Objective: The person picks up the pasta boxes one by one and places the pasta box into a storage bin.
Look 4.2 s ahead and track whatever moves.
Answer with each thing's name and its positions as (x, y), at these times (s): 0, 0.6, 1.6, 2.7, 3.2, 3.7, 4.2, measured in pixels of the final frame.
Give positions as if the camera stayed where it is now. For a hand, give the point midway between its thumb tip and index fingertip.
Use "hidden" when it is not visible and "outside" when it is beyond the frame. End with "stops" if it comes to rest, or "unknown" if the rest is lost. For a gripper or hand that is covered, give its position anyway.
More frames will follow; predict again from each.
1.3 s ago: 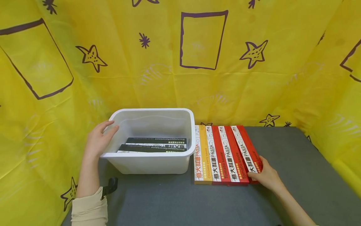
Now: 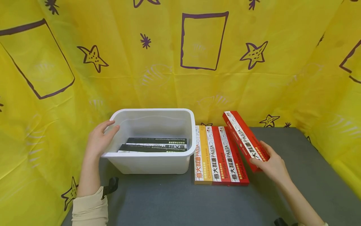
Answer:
red pasta box: (245, 138) (230, 129) (195, 124) (167, 135) (157, 139) stops
right hand: (255, 150) (242, 140) (211, 132) (173, 133) (167, 130) (182, 126) (205, 140)

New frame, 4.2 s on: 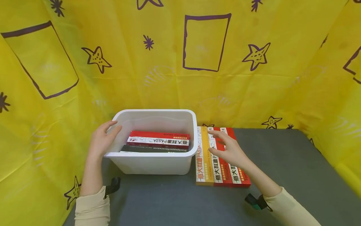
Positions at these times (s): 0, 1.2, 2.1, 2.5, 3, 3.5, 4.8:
red pasta box: (237, 170) (237, 170) (232, 151) (231, 150) (230, 150) (228, 149) (230, 145)
right hand: (207, 141) (231, 163) (235, 168) (236, 168) (237, 170) (238, 169) (243, 163)

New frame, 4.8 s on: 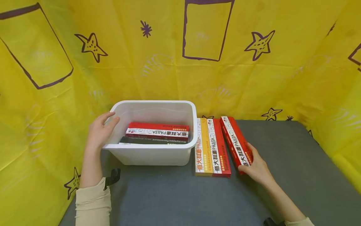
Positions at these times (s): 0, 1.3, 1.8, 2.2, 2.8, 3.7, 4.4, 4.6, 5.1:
red pasta box: (236, 143) (227, 119) (217, 114) (207, 114) (183, 119) (158, 134) (154, 137) stops
right hand: (242, 155) (236, 132) (228, 128) (219, 127) (199, 126) (170, 126) (185, 122) (196, 127) (211, 139)

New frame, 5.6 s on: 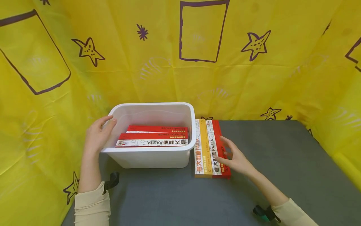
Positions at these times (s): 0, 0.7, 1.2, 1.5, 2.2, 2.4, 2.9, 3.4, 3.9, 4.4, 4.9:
red pasta box: (217, 147) (217, 145) (215, 145) (215, 145) (217, 145) (217, 146) (219, 144) (221, 144) (222, 139) (220, 132) (215, 123)
right hand: (216, 148) (218, 157) (214, 159) (215, 160) (219, 160) (218, 160) (221, 157) (225, 154) (228, 151) (228, 144) (226, 135)

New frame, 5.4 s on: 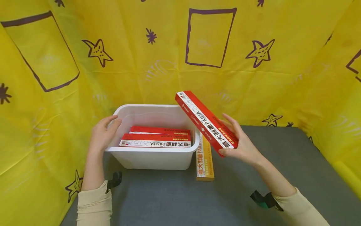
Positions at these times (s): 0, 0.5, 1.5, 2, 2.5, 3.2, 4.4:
red pasta box: (206, 122) (185, 132) (160, 126) (157, 128) stops
right hand: (219, 132) (203, 121) (176, 110) (197, 120) (209, 141) (209, 157) (202, 167)

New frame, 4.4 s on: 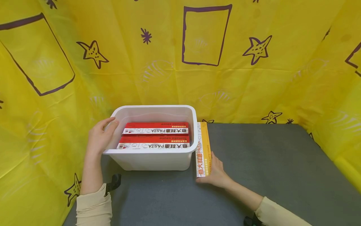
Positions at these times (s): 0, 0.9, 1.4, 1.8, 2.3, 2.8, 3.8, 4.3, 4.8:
yellow pasta box: (204, 149) (204, 149) (210, 147) (215, 145) (221, 138) (223, 130) (193, 127) (175, 137) (165, 136)
right hand: (202, 166) (202, 165) (213, 162) (219, 158) (228, 152) (232, 144) (210, 134) (194, 132) (186, 124)

